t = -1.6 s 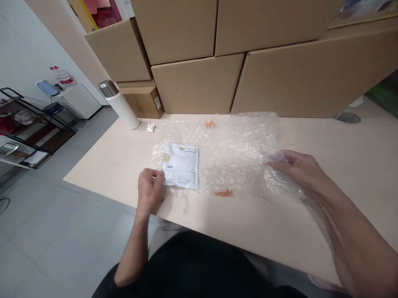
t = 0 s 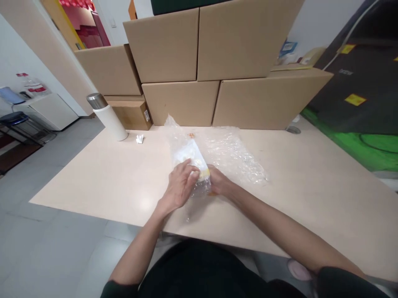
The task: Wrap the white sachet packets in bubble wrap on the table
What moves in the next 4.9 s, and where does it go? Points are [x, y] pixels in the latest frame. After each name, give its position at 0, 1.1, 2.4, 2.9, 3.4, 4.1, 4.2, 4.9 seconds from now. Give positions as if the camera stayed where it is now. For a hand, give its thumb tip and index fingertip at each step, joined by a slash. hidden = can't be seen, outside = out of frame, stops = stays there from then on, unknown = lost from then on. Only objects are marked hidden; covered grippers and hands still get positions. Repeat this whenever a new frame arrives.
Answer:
white sachet packet with yellow circles: [192, 161] [225, 159] [235, 206] [216, 178] [219, 171] [213, 167] [212, 166] [210, 167]
clear bubble wrap sheet: [211, 159] [227, 153] [230, 202] [223, 184] [222, 179] [216, 173] [215, 172] [211, 172]
left hand: [196, 172]/[200, 173] [235, 166]/[231, 150] [185, 184]/[198, 168] unknown

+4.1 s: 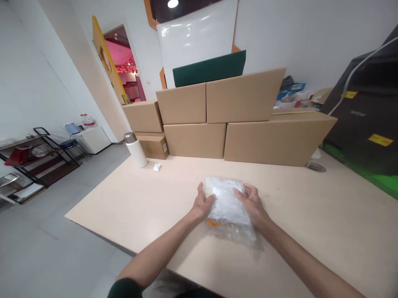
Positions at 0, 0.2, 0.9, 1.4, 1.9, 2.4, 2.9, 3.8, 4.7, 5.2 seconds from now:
white sachet packet with yellow circles: [226, 201] [225, 201] [222, 201] [223, 206] [224, 200] [225, 199] [227, 199] [225, 196] [215, 196] [204, 195]
clear bubble wrap sheet: [229, 209] [227, 208] [223, 207] [224, 209] [224, 205] [226, 205] [228, 206] [225, 201] [228, 200] [221, 197]
left hand: [217, 194]/[202, 182] [215, 197]/[205, 182] [217, 221]/[212, 185] [211, 231]/[212, 187] [218, 222]/[216, 185] [218, 223]/[218, 186] [219, 210]/[217, 185] [219, 209]/[228, 200] [193, 210]/[180, 188] [178, 205]/[175, 196]
right hand: [235, 187]/[242, 184] [235, 189]/[240, 179] [228, 219]/[231, 188] [237, 235]/[230, 193] [233, 225]/[231, 188] [232, 228]/[230, 189] [233, 220]/[234, 187] [241, 197]/[241, 196] [247, 200]/[244, 201] [257, 203]/[252, 204]

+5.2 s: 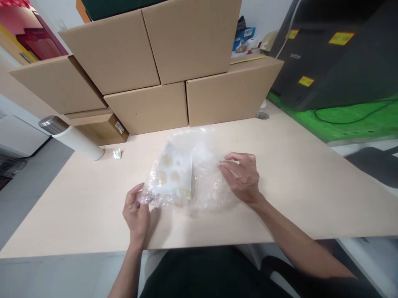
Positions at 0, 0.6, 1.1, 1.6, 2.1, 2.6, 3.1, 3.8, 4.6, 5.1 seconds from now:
white sachet packet with yellow circles: [173, 174] [178, 183] [177, 183] [148, 192] [140, 196] [133, 198] [168, 183] [173, 183] [207, 160] [210, 182]
clear bubble wrap sheet: [190, 171] [186, 172] [182, 173] [185, 174] [186, 174] [178, 175] [182, 166] [185, 165] [203, 153] [208, 177]
left hand: [148, 194]/[143, 185] [128, 207]/[110, 201] [163, 195]/[162, 200] [130, 200]/[133, 207] [123, 205]/[126, 211] [119, 201]/[124, 200] [177, 188]/[180, 181] [156, 182]/[147, 171] [220, 171]/[214, 156] [199, 160]/[197, 147]
right hand: [221, 166]/[217, 168] [227, 160]/[228, 163] [228, 160]/[231, 163] [228, 161]/[232, 163] [169, 191]/[163, 184] [140, 202]/[140, 200] [177, 176]/[176, 182] [176, 183]/[177, 183] [207, 147]/[211, 149] [203, 163]/[202, 159]

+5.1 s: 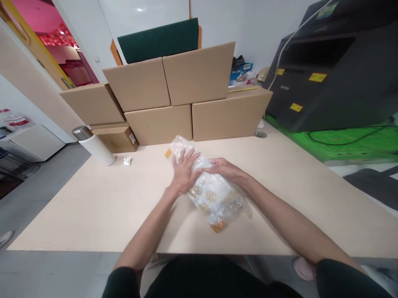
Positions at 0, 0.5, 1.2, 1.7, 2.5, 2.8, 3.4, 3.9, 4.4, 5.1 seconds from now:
white sachet packet with yellow circles: [210, 190] [203, 184] [197, 181] [198, 181] [200, 182] [200, 182] [201, 181] [198, 181] [195, 180] [197, 178]
clear bubble wrap sheet: [208, 185] [206, 188] [200, 186] [199, 186] [200, 186] [200, 186] [201, 185] [199, 185] [197, 184] [199, 182]
left hand: [201, 169]/[200, 157] [180, 171]/[191, 171] [189, 178]/[186, 166] [192, 199]/[186, 167] [191, 201]/[186, 168] [191, 201]/[186, 168] [189, 199]/[189, 169] [192, 200]/[190, 168] [191, 185]/[186, 160] [192, 195]/[188, 167]
right hand: [204, 171]/[204, 169] [202, 163]/[206, 165] [199, 174]/[197, 165] [203, 193]/[200, 167] [207, 195]/[203, 169] [211, 195]/[203, 171] [209, 193]/[202, 170] [203, 190]/[194, 165] [195, 184]/[194, 162] [204, 190]/[201, 162]

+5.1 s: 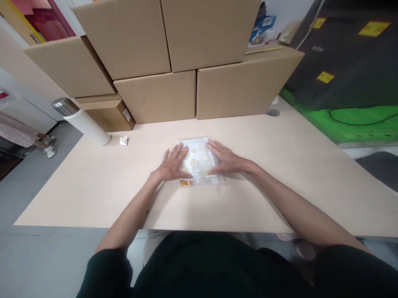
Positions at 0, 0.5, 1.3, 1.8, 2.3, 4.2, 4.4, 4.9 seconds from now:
white sachet packet with yellow circles: [198, 158] [198, 160] [164, 161] [169, 163] [176, 178] [153, 176] [153, 176] [149, 177]
clear bubble wrap sheet: [200, 162] [201, 163] [185, 165] [193, 165] [192, 171] [196, 165] [195, 165] [188, 163]
left hand: [193, 176]/[188, 147] [208, 185]/[204, 164] [150, 165]/[151, 165] [149, 183]/[151, 176] [131, 185]/[121, 179] [135, 181]/[133, 185] [135, 180]/[133, 184] [136, 176]/[134, 179]
right hand: [206, 171]/[203, 142] [219, 152]/[218, 141] [216, 158]/[213, 149] [229, 149]/[229, 143] [244, 145]/[247, 137] [232, 148]/[236, 137] [201, 160]/[199, 150] [151, 182]/[152, 182]

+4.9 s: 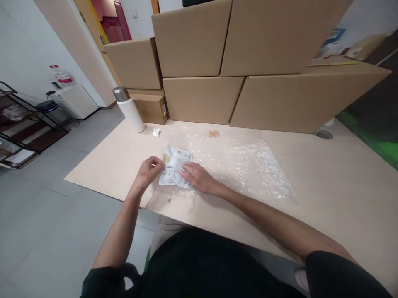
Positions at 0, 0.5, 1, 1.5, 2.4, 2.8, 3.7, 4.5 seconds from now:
white sachet packet with yellow circles: [177, 167] [213, 163] [206, 167] [248, 156] [261, 200] [228, 162] [221, 161] [225, 160]
clear bubble wrap sheet: [219, 164] [231, 158] [230, 161] [249, 149] [266, 203] [230, 166] [223, 165] [228, 162]
left hand: [166, 163]/[162, 166] [216, 166]/[216, 166] [194, 162]/[185, 155] [257, 173]/[257, 156] [236, 148]/[245, 150] [222, 154]/[211, 143] [209, 176]/[210, 145] [219, 188]/[222, 152]
right hand: [180, 171]/[178, 172] [221, 164]/[217, 162] [209, 167]/[213, 175] [258, 164]/[253, 155] [278, 175]/[265, 171] [237, 147]/[240, 153] [236, 181]/[232, 151] [249, 161]/[249, 149]

